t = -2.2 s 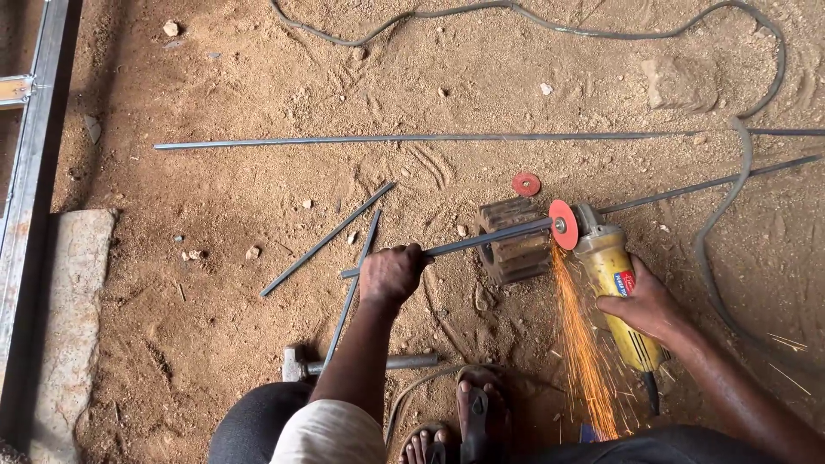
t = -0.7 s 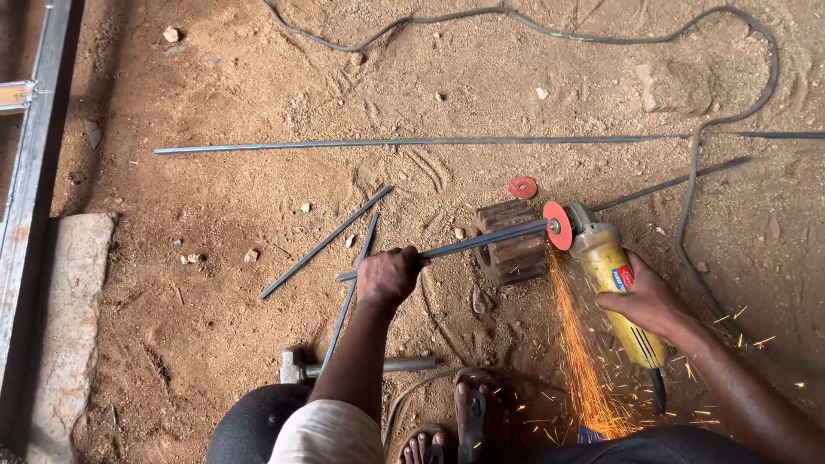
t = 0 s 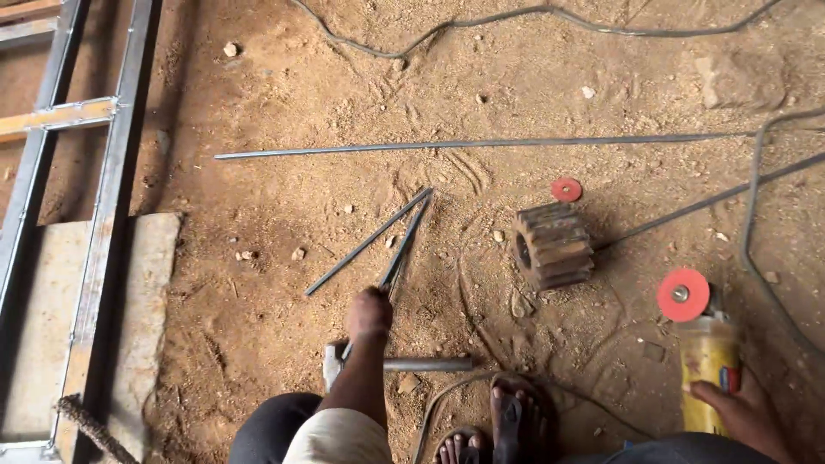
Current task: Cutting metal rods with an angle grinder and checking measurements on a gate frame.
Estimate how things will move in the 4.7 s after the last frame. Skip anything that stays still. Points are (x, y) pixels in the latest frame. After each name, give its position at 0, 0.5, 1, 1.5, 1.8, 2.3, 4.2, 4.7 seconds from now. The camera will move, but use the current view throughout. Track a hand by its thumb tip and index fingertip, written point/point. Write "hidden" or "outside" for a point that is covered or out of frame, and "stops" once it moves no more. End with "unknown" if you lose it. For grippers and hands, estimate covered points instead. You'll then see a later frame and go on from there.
yellow angle grinder: (706, 354) (766, 386) outside outside outside (746, 380) hidden hidden
short metal rod: (397, 262) (552, 173) (672, 236) (666, 235) (702, 301) (510, 234) stops
medium-length metal rod: (715, 197) (715, 197) (715, 197) (760, 193) (765, 249) (574, 226) (556, 230) (557, 229)
left hand: (384, 286)/(382, 303) (515, 228)/(509, 237) (657, 257)/(643, 242) (641, 268)/(631, 249) (713, 313)/(692, 316) (481, 242)/(470, 246) (457, 255)/(458, 262) (456, 256)/(459, 259)
right hand: (690, 385)/(693, 364) (739, 398)/(752, 378) (806, 413)/outside (801, 433)/outside (805, 436)/outside (727, 389)/(738, 376) unknown

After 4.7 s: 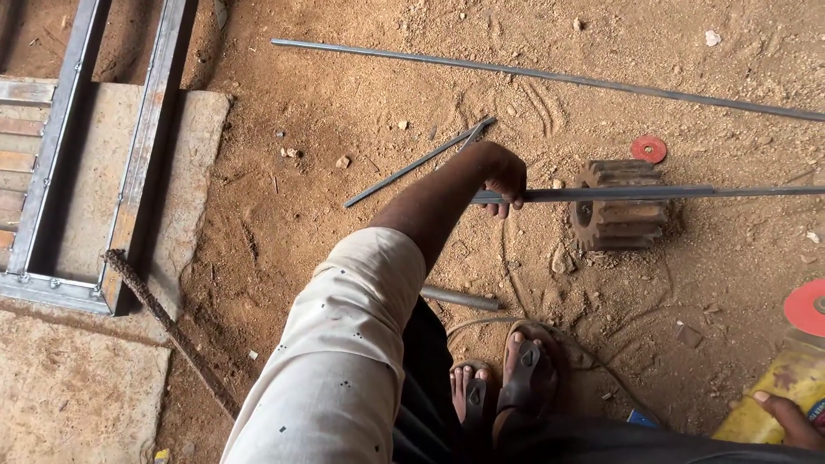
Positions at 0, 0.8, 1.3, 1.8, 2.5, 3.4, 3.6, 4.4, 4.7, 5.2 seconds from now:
yellow angle grinder: hidden (748, 380) (763, 303) (771, 287) (777, 286) (783, 284) (784, 282) (781, 281) stops
short metal rod: (590, 195) (545, 209) (570, 205) (567, 203) (571, 200) stops
medium-length metal rod: (651, 193) (619, 209) (637, 203) (633, 202) (640, 200) stops
left hand: (518, 204)/(519, 209) (515, 216)/(496, 221) (518, 209)/(498, 217) (515, 212)/(500, 218) (520, 210)/(506, 215) stops

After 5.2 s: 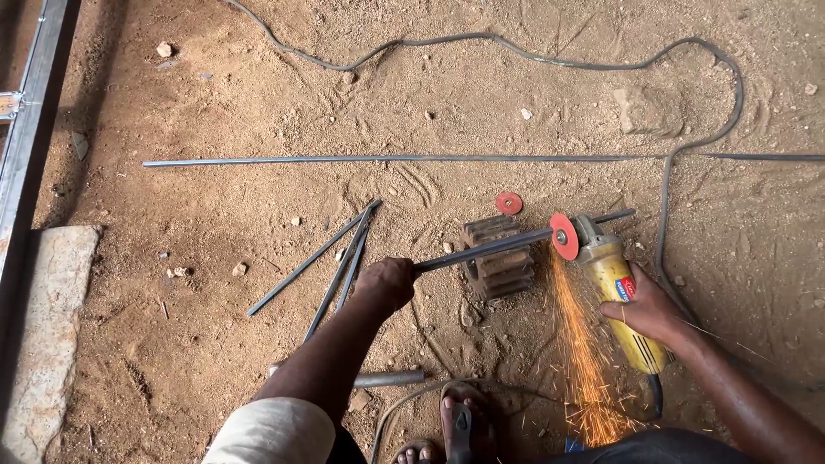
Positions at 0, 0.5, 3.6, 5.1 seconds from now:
yellow angle grinder: (615, 289) (612, 287) hidden (798, 387)
short metal rod: (456, 256) (454, 259) (337, 181) (462, 303)
medium-length metal rod: (508, 245) (507, 248) (317, 336) (317, 336)
long metal rod: (485, 157) (485, 157) (486, 178) (642, 293)
left hand: (413, 279)/(408, 281) (413, 279)/(405, 283) (307, 192)/(312, 186) (428, 323)/(435, 318)

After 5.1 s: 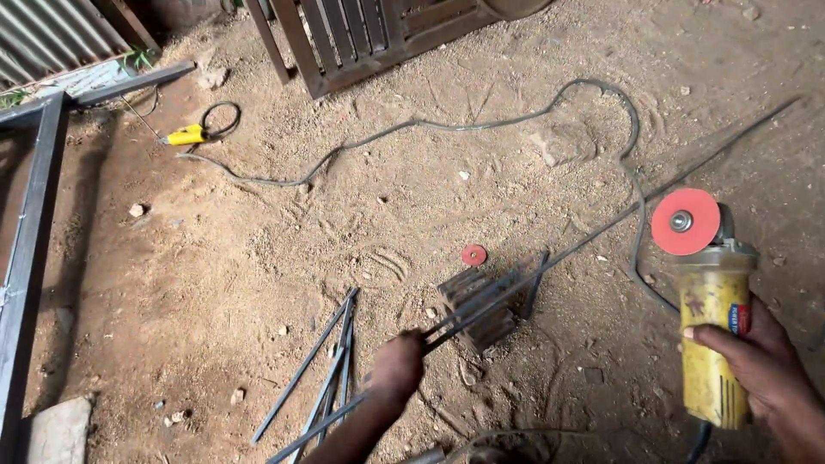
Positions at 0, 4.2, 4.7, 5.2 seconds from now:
yellow angle grinder: (712, 316) hidden hidden (687, 232)
short metal rod: (441, 327) (312, 397) (321, 397) (321, 397)
long metal rod: (548, 264) (516, 255) stops
short metal rod: (304, 366) (304, 366) (321, 326) (296, 304)
left hand: (415, 352)/(421, 347) (332, 380)/(314, 380) (289, 372)/(287, 368) (271, 332)/(275, 336)

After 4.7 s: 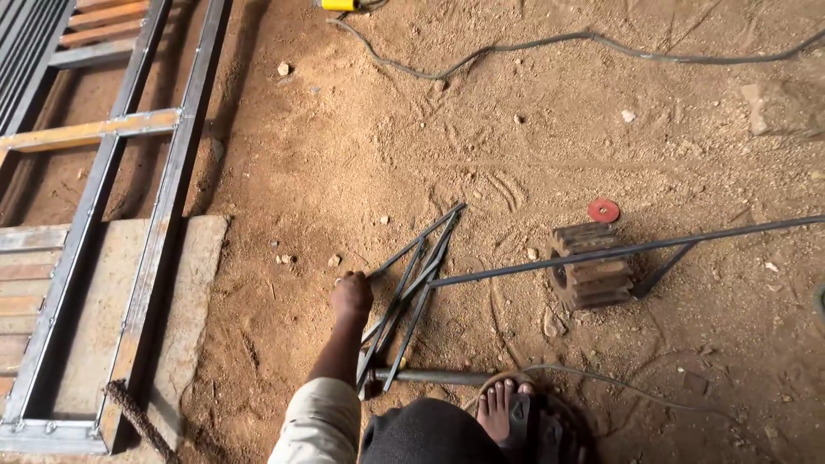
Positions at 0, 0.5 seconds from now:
short metal rod: (402, 251) (379, 225)
left hand: (366, 283)/(365, 278) (357, 243)/(360, 247)

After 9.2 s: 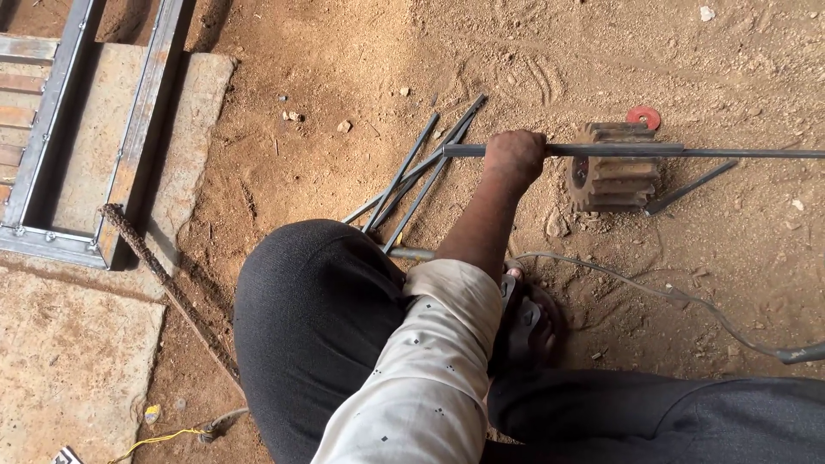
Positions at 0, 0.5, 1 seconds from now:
long metal rod: (670, 152) (677, 150) (690, 142)
short metal rod: (565, 150) (570, 148) (543, 147)

